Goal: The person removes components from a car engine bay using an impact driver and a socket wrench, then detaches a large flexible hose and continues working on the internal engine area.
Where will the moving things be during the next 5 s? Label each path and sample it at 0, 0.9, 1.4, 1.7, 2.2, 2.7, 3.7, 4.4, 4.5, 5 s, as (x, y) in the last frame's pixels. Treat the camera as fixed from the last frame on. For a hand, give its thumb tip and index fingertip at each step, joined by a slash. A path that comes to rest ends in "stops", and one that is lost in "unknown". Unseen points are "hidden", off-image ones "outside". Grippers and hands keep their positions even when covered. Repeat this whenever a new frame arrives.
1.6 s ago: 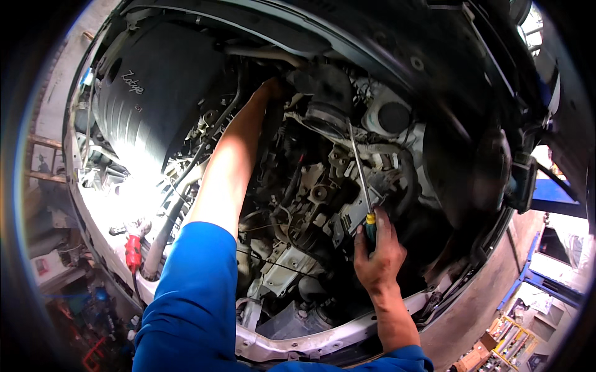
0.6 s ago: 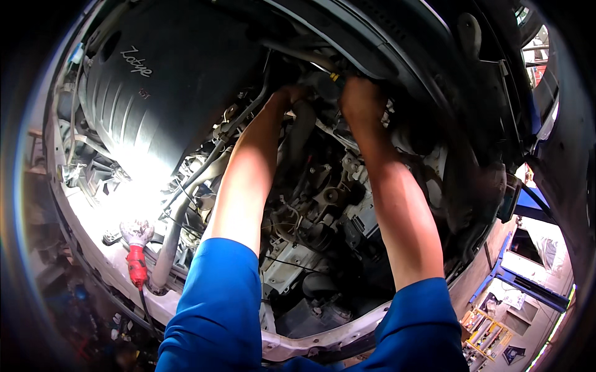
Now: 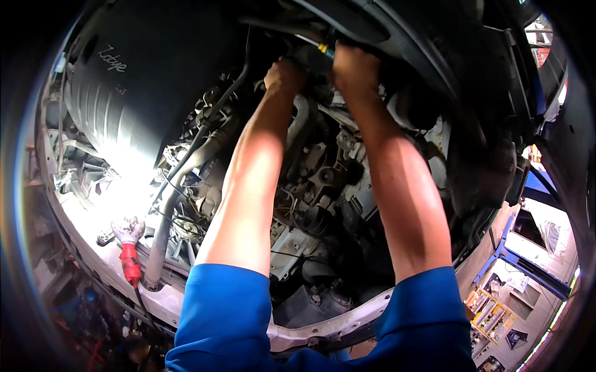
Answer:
screwdriver with green and yellow handle: (322, 48) (323, 45) (319, 43) (329, 44) (321, 47) (315, 43) (303, 44) (323, 39) (328, 38) (333, 127)
long curved gray rubber hose: (296, 130) (298, 134) (291, 124) (278, 122) (286, 124) (284, 120) (274, 128) (294, 256) (242, 307) outside
black ribbed air intake duct: (333, 65) (332, 63) (323, 58) (331, 57) (328, 62) (319, 58) (312, 59) (335, 58) (338, 61) (360, 87)
left hand: (304, 73)/(290, 70) (300, 72)/(289, 72) (300, 69)/(294, 73) (298, 72)/(303, 75) (298, 71)/(300, 70) (296, 69)/(291, 74) (283, 73)/(275, 76) (328, 169)/(315, 137) (264, 199)/(237, 148) (403, 341)/(388, 325)
right hand: (339, 64)/(340, 54) (339, 47)/(342, 31) (336, 61)/(338, 47) (345, 53)/(347, 36) (340, 55)/(341, 40) (334, 53)/(335, 43) (327, 54)/(326, 43) (340, 32)/(352, 15) (344, 35)/(351, 20) (328, 144)/(332, 142)

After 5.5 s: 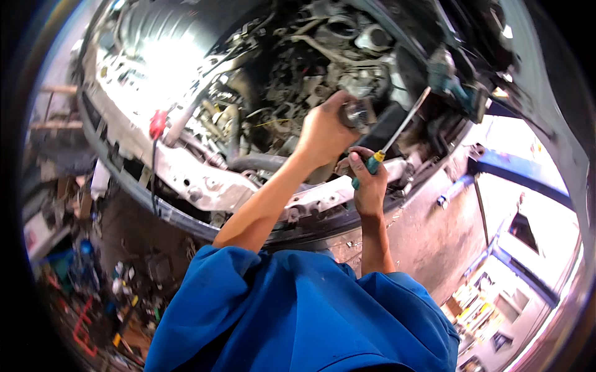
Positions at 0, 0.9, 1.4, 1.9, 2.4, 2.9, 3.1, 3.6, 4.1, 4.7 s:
screwdriver with green and yellow handle: (381, 154) (405, 100) (407, 173) (417, 205) (423, 168) (403, 114) (384, 106) (268, 86) (262, 119) (274, 113)
long curved gray rubber hose: (315, 174) (285, 198) (302, 185) (306, 191) (304, 174) (306, 154) (300, 142) (284, 124) stops
metal intake pipe with round flange: (244, 86) (244, 86) (244, 86) (242, 90) (238, 98) (252, 108) (257, 108) (259, 114) (253, 136) (263, 137)
left hand: (364, 132)/(357, 104) (332, 170)/(320, 146) (230, 127)/(230, 123) (245, 74)/(240, 87) (245, 100)/(243, 94) (265, 112)/(251, 100) (269, 113)/(254, 101) (275, 120)/(257, 107) (258, 144)/(254, 129) (265, 148)/(261, 133)
right hand: (355, 153)/(353, 149) (381, 97)/(376, 94) (393, 162)/(393, 154) (398, 198)/(399, 190) (402, 164)/(399, 157) (382, 112)/(386, 111) (374, 106)/(383, 97) (262, 101)/(268, 99) (265, 132)/(266, 120) (271, 135)/(272, 126)

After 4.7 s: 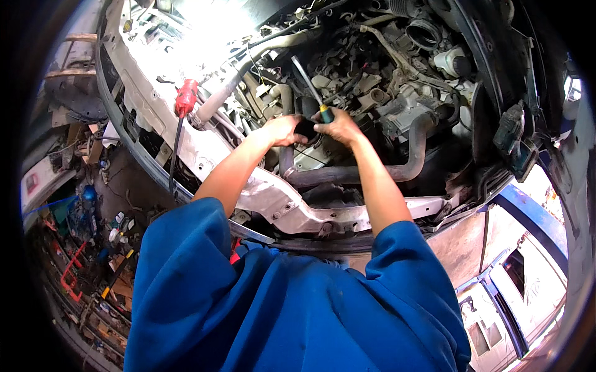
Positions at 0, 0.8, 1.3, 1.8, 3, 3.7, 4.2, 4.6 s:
screwdriver with green and yellow handle: (322, 106) (310, 90) (301, 90) (303, 75) (351, 225) (319, 300) (373, 307) (336, 306)
long curved gray rubber hose: (359, 174) (359, 174) (359, 174) (345, 192) outside outside (283, 311) outside
metal intake pipe with round flange: (304, 130) (306, 111) (300, 111) (305, 101) (290, 168) stops
left hand: (305, 143)/(301, 123) (310, 124)/(302, 99) (299, 125)/(288, 108) (329, 180)/(320, 161) (283, 249)/(281, 230) (243, 237)/(253, 223) (238, 237)/(248, 225) (235, 234)/(245, 228)
right hand: (314, 130)/(316, 119) (313, 107)/(317, 101) (309, 107)/(311, 100) (313, 91)/(314, 84) (343, 250)/(359, 234) (317, 300)/(325, 291) (360, 304)/(373, 294) (331, 304)/(348, 299)

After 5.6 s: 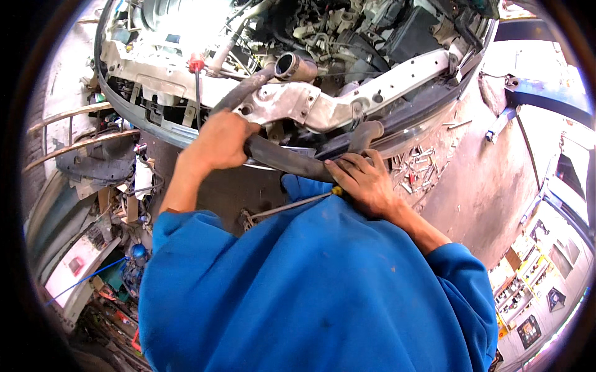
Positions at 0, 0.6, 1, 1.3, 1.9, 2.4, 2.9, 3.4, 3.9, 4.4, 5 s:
screwdriver with green and yellow handle: (335, 192) (268, 188) (239, 173) (254, 171) (205, 166) (210, 155) (280, 166) (252, 73) (268, 71) (286, 74) (279, 75)
long curved gray rubber hose: (279, 157) (231, 156) (214, 135) (224, 142) (193, 125) (196, 121) (249, 150) (273, 138) (286, 137) (290, 128) (293, 124)
left hand: (240, 149)/(245, 138) (195, 134)/(215, 123) (187, 113)/(203, 109) (200, 123)/(216, 118) (183, 90)/(202, 89) (188, 93)/(205, 92) (252, 142)/(253, 136) (301, 142)/(296, 129) (227, 162)/(245, 154) (245, 119)/(232, 129) (262, 110)/(268, 121)
right hand: (344, 182)/(332, 161) (281, 184)/(268, 159) (259, 177)/(244, 146) (268, 174)/(251, 148) (219, 178)/(207, 138) (217, 164)/(211, 132) (296, 162)/(282, 152) (255, 93)/(254, 79) (265, 99)/(260, 93) (276, 103)/(270, 96) (270, 97)/(267, 88)

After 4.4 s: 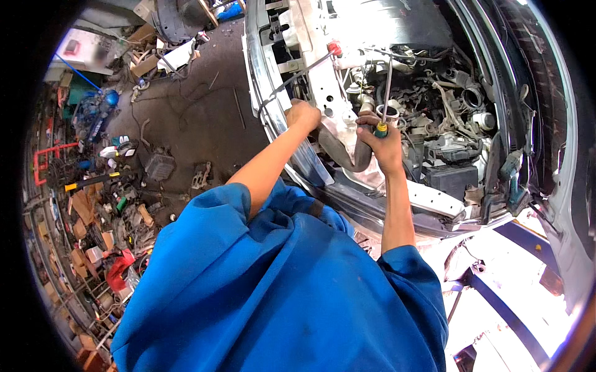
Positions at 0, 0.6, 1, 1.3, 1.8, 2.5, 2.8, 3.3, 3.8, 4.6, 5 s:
screwdriver with green and yellow handle: (383, 125) (375, 119) (372, 128) (358, 143) (361, 147) (359, 117) (351, 136) (351, 138) (360, 137) (375, 132) (384, 130)
long curved gray rubber hose: (337, 152) (342, 152) (341, 152) (332, 157) (340, 169) (334, 167) (333, 171) (329, 170) (326, 167) (338, 169) (361, 176)
left hand: (313, 113)/(296, 107) (334, 123)/(326, 132) (331, 125)/(323, 124) (322, 123)/(310, 126) (346, 169)/(344, 151) (339, 177)/(339, 163) (329, 185)/(329, 169) (318, 161)/(308, 152) (318, 128)/(301, 131) (319, 118)/(320, 128) (366, 141)/(345, 134)
right hand: (359, 132)/(359, 124) (355, 123)/(359, 116) (355, 130)/(359, 121) (347, 140)/(353, 127) (352, 144)/(360, 132) (351, 126)/(355, 127) (346, 142)/(351, 135) (348, 144)/(355, 136) (351, 140)/(358, 133) (363, 135)/(364, 134) (373, 136)/(375, 134)

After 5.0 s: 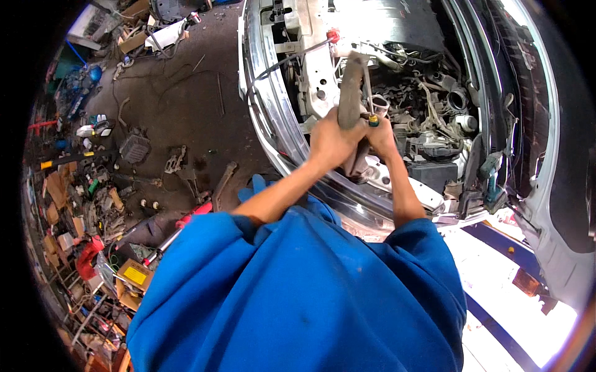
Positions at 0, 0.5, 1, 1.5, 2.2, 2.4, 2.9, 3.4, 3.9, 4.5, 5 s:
screwdriver with green and yellow handle: (372, 117) (362, 132) (338, 140) (314, 148) (323, 145) (323, 145) (327, 144) (428, 148) (340, 152) (359, 138) (332, 137)
long curved gray rubber hose: (346, 160) (320, 143) (317, 137) (306, 134) (312, 128) (319, 115) (328, 126) (332, 136) (319, 135) (324, 140) (311, 156)
left hand: (357, 123)/(335, 117) (329, 124)/(331, 102) (308, 134)/(328, 114) (299, 137)/(320, 122) (310, 127)/(315, 108) (328, 107)/(332, 79) (346, 129)/(349, 111) (332, 141)/(344, 126) (309, 150)/(325, 138) (311, 154)/(314, 140) (336, 204)/(342, 185)
right hand: (361, 122)/(363, 121) (353, 124)/(354, 124) (338, 145)/(343, 130) (345, 131)/(338, 124) (334, 136)/(332, 131) (339, 141)/(337, 137) (331, 135)/(323, 128) (417, 153)/(420, 147) (329, 161)/(340, 151) (340, 147)/(346, 129) (336, 147)/(331, 129)

